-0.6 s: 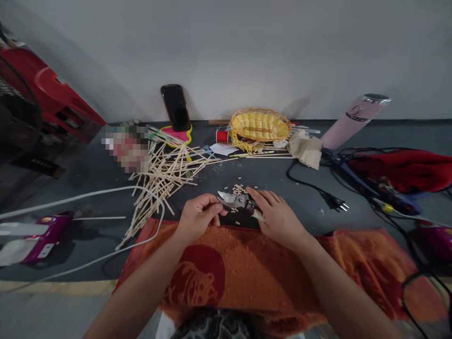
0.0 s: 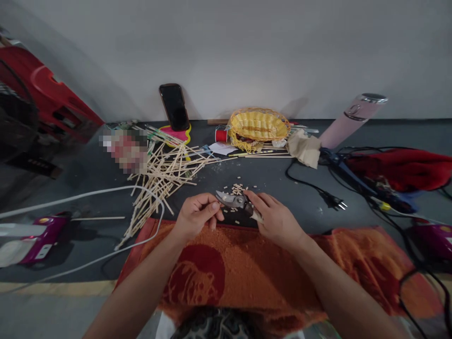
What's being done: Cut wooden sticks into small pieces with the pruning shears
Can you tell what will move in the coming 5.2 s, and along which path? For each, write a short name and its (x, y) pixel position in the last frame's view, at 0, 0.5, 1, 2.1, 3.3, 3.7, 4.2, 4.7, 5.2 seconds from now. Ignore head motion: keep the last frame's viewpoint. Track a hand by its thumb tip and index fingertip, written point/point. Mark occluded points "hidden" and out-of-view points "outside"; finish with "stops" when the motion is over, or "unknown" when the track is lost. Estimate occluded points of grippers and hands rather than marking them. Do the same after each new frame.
left hand: (220, 203)/(218, 211) (222, 204)/(221, 211) (220, 202)/(220, 207) (221, 202)/(219, 209) (219, 202)/(218, 212) (220, 200)/(220, 202) (220, 204)/(218, 212) (220, 202)/(218, 207) (216, 198)/(219, 201)
right hand: (256, 212)/(245, 193) (258, 212)/(246, 190) (258, 212)/(246, 190) (260, 212)/(247, 189) (257, 212)/(244, 191) (256, 211)/(246, 191) (259, 211)/(245, 191) (256, 211)/(245, 192) (260, 209)/(250, 184)

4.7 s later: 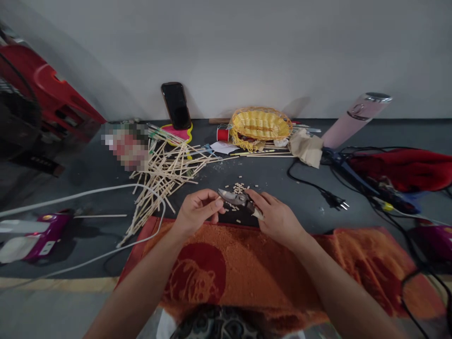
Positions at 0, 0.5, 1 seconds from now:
right hand: (258, 211)/(246, 191) (261, 208)/(252, 183) (260, 211)/(249, 186)

